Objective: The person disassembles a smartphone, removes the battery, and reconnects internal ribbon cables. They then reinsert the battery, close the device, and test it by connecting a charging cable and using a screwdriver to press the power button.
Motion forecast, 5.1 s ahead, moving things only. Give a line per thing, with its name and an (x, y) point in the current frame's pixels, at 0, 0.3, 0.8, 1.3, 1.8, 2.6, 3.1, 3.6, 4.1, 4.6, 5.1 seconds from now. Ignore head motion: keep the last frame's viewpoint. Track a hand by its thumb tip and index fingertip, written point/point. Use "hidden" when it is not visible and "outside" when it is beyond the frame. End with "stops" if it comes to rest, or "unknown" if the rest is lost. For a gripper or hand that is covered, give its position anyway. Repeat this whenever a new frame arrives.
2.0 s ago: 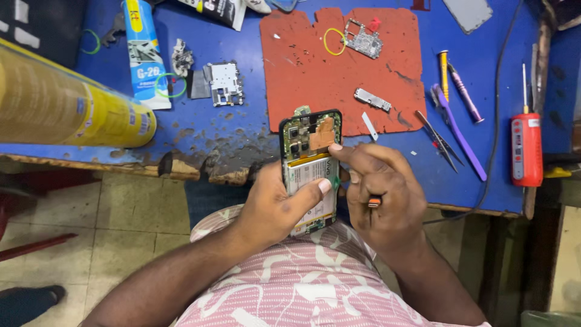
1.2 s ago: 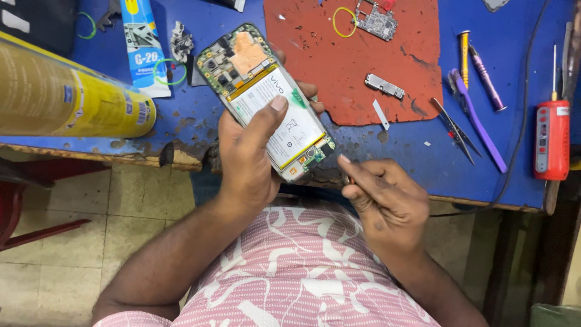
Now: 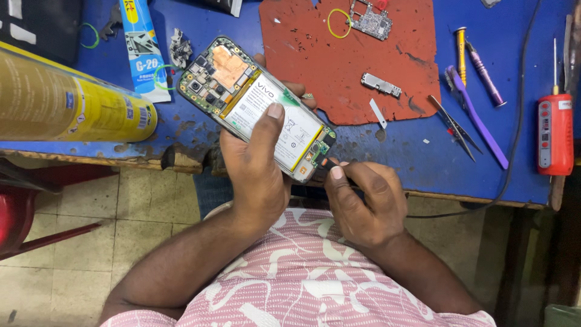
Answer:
opened smartphone: (257, 109) (258, 109) (284, 90) outside outside outside outside outside outside outside outside
white Vivo battery: (272, 122) (274, 123) (297, 98) hidden hidden hidden hidden hidden hidden hidden hidden
black charging cable: (338, 173) (336, 171) (455, 222) (396, 134) (384, 133) (377, 126) (374, 134) (373, 123) (372, 111) (374, 106) (374, 133)
yellow spray can: (68, 100) (68, 100) (68, 100) (68, 100) (68, 100) (19, 91) (84, 228) hidden hidden hidden hidden
left hand: (275, 109)/(261, 61) (280, 114)/(263, 61) (328, 115)/(329, 87) outside (396, 4)/outside (28, 103)/outside (127, 218)/(63, 208) (224, 149)/(208, 134) (245, 128)/(233, 117) (242, 131)/(232, 124) (195, 174)/(181, 168)
right hand: (331, 168)/(333, 166) (330, 171)/(333, 171) (323, 156)/(334, 110) outside outside outside outside outside outside outside outside

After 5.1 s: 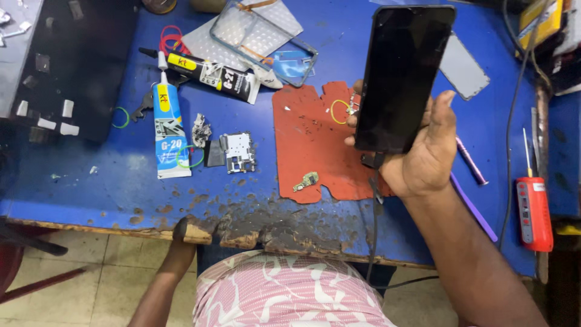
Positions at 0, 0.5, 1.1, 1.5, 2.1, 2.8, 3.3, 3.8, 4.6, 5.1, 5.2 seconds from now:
opened smartphone: (403, 80) (405, 89) (351, 99) (340, 114) (333, 111) (330, 115) (346, 110) (347, 103) (336, 102) (349, 142) (351, 143)
white Vivo battery: hidden hidden (357, 113) (343, 128) (338, 126) (337, 130) (351, 125) hidden hidden (347, 154) (349, 156)
black charging cable: (375, 209) (380, 222) (380, 234) (354, 207) (354, 210) (355, 203) (365, 207) (369, 205) (351, 211) (332, 221) (333, 222)
left hand: (195, 230)/(180, 224) (256, 315)/(285, 260) (358, 141)/(361, 110) (344, 132)/(347, 113) (338, 125)/(339, 107) (342, 129)/(340, 109) (342, 128)/(352, 94) (356, 134)/(322, 66) (335, 110)/(352, 90) (328, 122)/(367, 150) (332, 124)/(367, 152)
right hand: (458, 91)/(382, 78) (464, 103)/(390, 89) (345, 144)/(378, 82) (377, 140)/(396, 105) (384, 137)/(385, 126) (363, 164)/(357, 147) (374, 158)/(363, 143) (392, 128)/(354, 115) (362, 164)/(351, 118) (382, 136)/(381, 124) (382, 134)/(380, 123)

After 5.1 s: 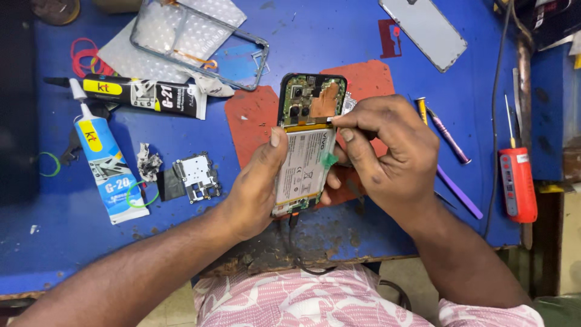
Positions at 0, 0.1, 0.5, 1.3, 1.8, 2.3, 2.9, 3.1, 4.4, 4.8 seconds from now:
opened smartphone: (307, 145) (309, 146) (315, 145) (282, 123) (288, 121) (306, 127) (322, 125) (324, 128) (308, 108) (292, 105)
white Vivo battery: (304, 163) (307, 165) (312, 168) (341, 149) (389, 80) (394, 77) stops
black charging cable: (292, 245) (294, 245) (290, 245) (289, 238) (292, 239) (293, 238) (297, 245) (302, 247) (296, 234) (304, 240)
orange ribbon cable, curled: hidden hidden hidden (290, 137) (296, 136) (312, 141) (322, 143) (326, 141) (332, 151) (317, 190)
left hand: (273, 129)/(333, 146) (278, 132)/(334, 147) (289, 140)/(334, 144) (250, 110)/(302, 114) (240, 104)/(314, 104) (315, 171)/(317, 105) (312, 189)/(325, 117) (316, 194)/(325, 116) (308, 176)/(311, 104) (298, 173)/(295, 94)
right hand: (347, 130)/(344, 118) (347, 128)/(342, 117) (365, 121)/(355, 123) (364, 145)/(372, 160) (419, 82)/(426, 92) (379, 103)/(384, 98) (348, 122)/(349, 105) (346, 121)/(349, 106) (362, 136)/(400, 115) (317, 161)/(337, 150)

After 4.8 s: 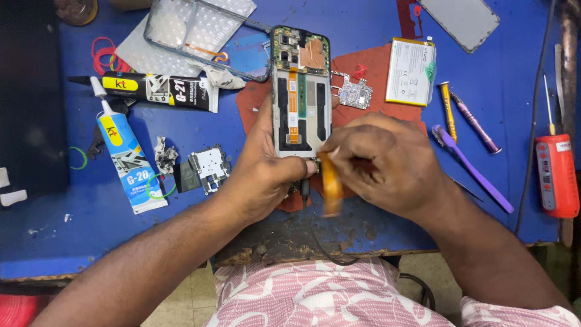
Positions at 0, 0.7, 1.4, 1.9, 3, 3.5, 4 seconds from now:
opened smartphone: (301, 98) (302, 101) (301, 101) (299, 98) (302, 118) (292, 89) (300, 82)
black charging cable: (314, 234) (310, 228) (307, 225) (298, 231) (252, 246) (286, 231) (299, 221)
orange ribbon cable, curled: (330, 184) (337, 179) (338, 192) (388, 87) outside stops
orange ribbon cable, flat: hidden hidden hidden hidden hidden (388, 63) (353, 96)
left hand: (308, 167)/(305, 86) (306, 166)/(308, 95) (306, 164)/(305, 88) (299, 171)/(299, 74) (285, 200)/(296, 99) (300, 157)/(288, 78) (311, 162)/(286, 72)
right hand: (327, 154)/(345, 143) (325, 164)/(325, 133) (326, 166)/(324, 156) (376, 94)/(393, 81) outside (374, 90)/(387, 72) (348, 123)/(353, 105)

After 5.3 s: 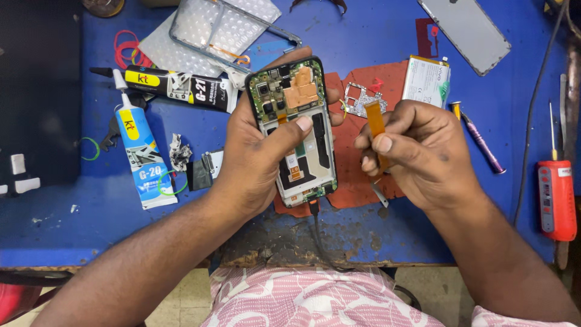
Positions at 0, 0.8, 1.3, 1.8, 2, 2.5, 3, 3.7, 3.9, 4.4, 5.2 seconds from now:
opened smartphone: (294, 132) (294, 131) (296, 138) (294, 140) (294, 141) (295, 142) (280, 132) (275, 113) (279, 96) (283, 101) (285, 101)
black charging cable: (319, 238) (325, 234) (332, 231) (330, 232) (330, 232) (332, 233) (328, 231) (344, 227) (338, 225) (328, 225) (327, 226)
orange ribbon cable, flat: (379, 134) (364, 146) (325, 154) (321, 162) (322, 162) (319, 161) (314, 160) (308, 128) (305, 114) (307, 112) (310, 111)
left hand: (309, 124)/(305, 55) (312, 129)/(300, 53) (313, 149)/(300, 77) (311, 139)/(298, 81) (311, 137)/(299, 83) (308, 132)/(300, 78) (296, 115)/(281, 61) (282, 104)/(290, 70) (323, 141)/(318, 107) (318, 137)/(309, 116) (320, 139)/(306, 114)
right hand: (386, 138)/(392, 138) (357, 154)/(380, 151) (341, 168)/(334, 153) (338, 172)/(330, 155) (337, 171)/(330, 155) (334, 175)/(324, 155) (337, 170)/(328, 149) (352, 151)/(346, 110) (348, 155)/(357, 113) (340, 159)/(344, 143) (342, 156)/(353, 138)

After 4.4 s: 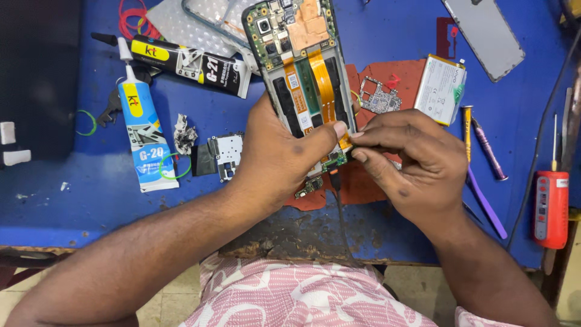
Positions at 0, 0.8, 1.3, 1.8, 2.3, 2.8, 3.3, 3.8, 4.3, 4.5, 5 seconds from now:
opened smartphone: (303, 84) (305, 84) (307, 87) (307, 90) (305, 93) (299, 93) (297, 93) (295, 93) (293, 89) (291, 87) (289, 86)
left hand: (337, 125)/(329, 102) (339, 128)/(326, 100) (341, 131)/(325, 99) (342, 130)/(324, 100) (292, 74)/(330, 79) (274, 68)/(324, 78) (297, 77)/(315, 73) (296, 79)/(313, 72) (301, 88)/(311, 72) (301, 91)/(311, 74) (299, 93)/(310, 74)
right hand: (357, 151)/(364, 134) (358, 147)/(371, 130) (356, 153)/(368, 131) (354, 155)/(368, 135) (358, 150)/(360, 137) (359, 155)/(352, 138) (346, 162)/(354, 136) stops

